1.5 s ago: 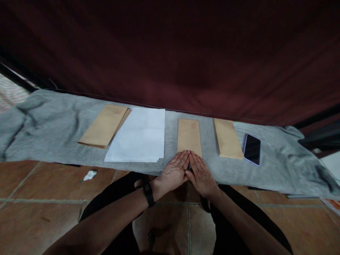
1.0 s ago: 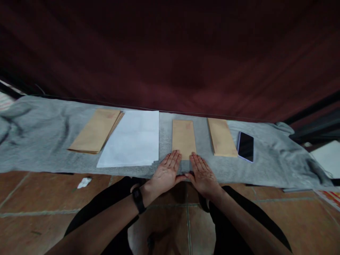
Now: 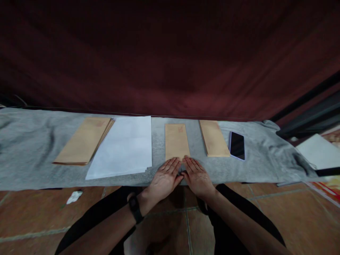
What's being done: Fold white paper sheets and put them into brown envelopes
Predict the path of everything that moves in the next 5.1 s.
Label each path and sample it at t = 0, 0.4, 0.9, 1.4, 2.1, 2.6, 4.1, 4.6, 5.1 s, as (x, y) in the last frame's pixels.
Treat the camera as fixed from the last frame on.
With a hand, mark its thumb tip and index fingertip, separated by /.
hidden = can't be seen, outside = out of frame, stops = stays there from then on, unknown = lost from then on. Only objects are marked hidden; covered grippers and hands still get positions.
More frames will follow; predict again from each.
left hand: (182, 177)/(181, 163) (169, 169)/(176, 165) (167, 169)/(175, 165) (168, 167)/(174, 165) (179, 143)/(182, 135) (184, 137)/(187, 130) (182, 165)/(187, 160) (182, 166)/(187, 161) (181, 170)/(186, 167)
right hand: (185, 173)/(183, 161) (188, 167)/(186, 162) (189, 165)/(187, 165) (185, 165)/(179, 158) (184, 158)/(180, 156) (184, 160)/(180, 159) (180, 140)/(181, 131) (179, 142)/(179, 133) (182, 159)/(175, 153)

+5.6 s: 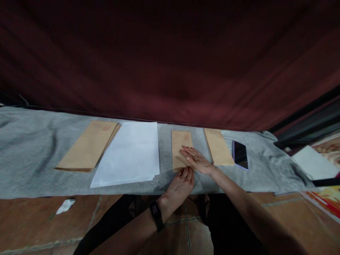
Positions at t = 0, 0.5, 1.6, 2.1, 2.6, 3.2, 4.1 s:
brown paper envelope: (182, 149) (183, 150) (183, 150) (183, 151) (183, 150) (183, 150) (194, 141)
left hand: (186, 181)/(193, 174) (187, 182)/(193, 174) (181, 178)/(184, 173) (180, 179)/(187, 170) (180, 177)/(186, 170) (177, 171)/(181, 158) (191, 161)/(188, 157)
right hand: (186, 160)/(180, 152) (178, 142)/(175, 135) (191, 170)/(179, 166) (187, 144)/(186, 138) (187, 161)/(184, 150) (187, 181)/(184, 169) (207, 156)/(203, 155)

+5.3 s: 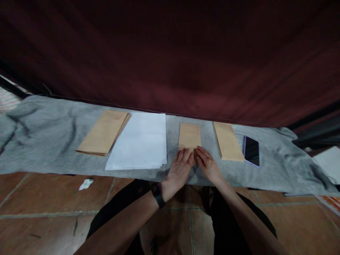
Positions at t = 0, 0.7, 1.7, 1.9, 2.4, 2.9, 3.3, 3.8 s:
left hand: (189, 164)/(194, 154) (202, 187)/(201, 165) (201, 185)/(198, 167) (201, 184)/(198, 168) (199, 186)/(199, 174) (191, 177)/(190, 159) (192, 179)/(187, 159) (191, 180)/(181, 158)
right hand: (197, 157)/(194, 149) (189, 132)/(188, 125) (185, 154)/(179, 145) (187, 161)/(179, 152) (198, 164)/(185, 163) (185, 173)/(185, 156) (188, 177)/(191, 159) (194, 177)/(201, 158)

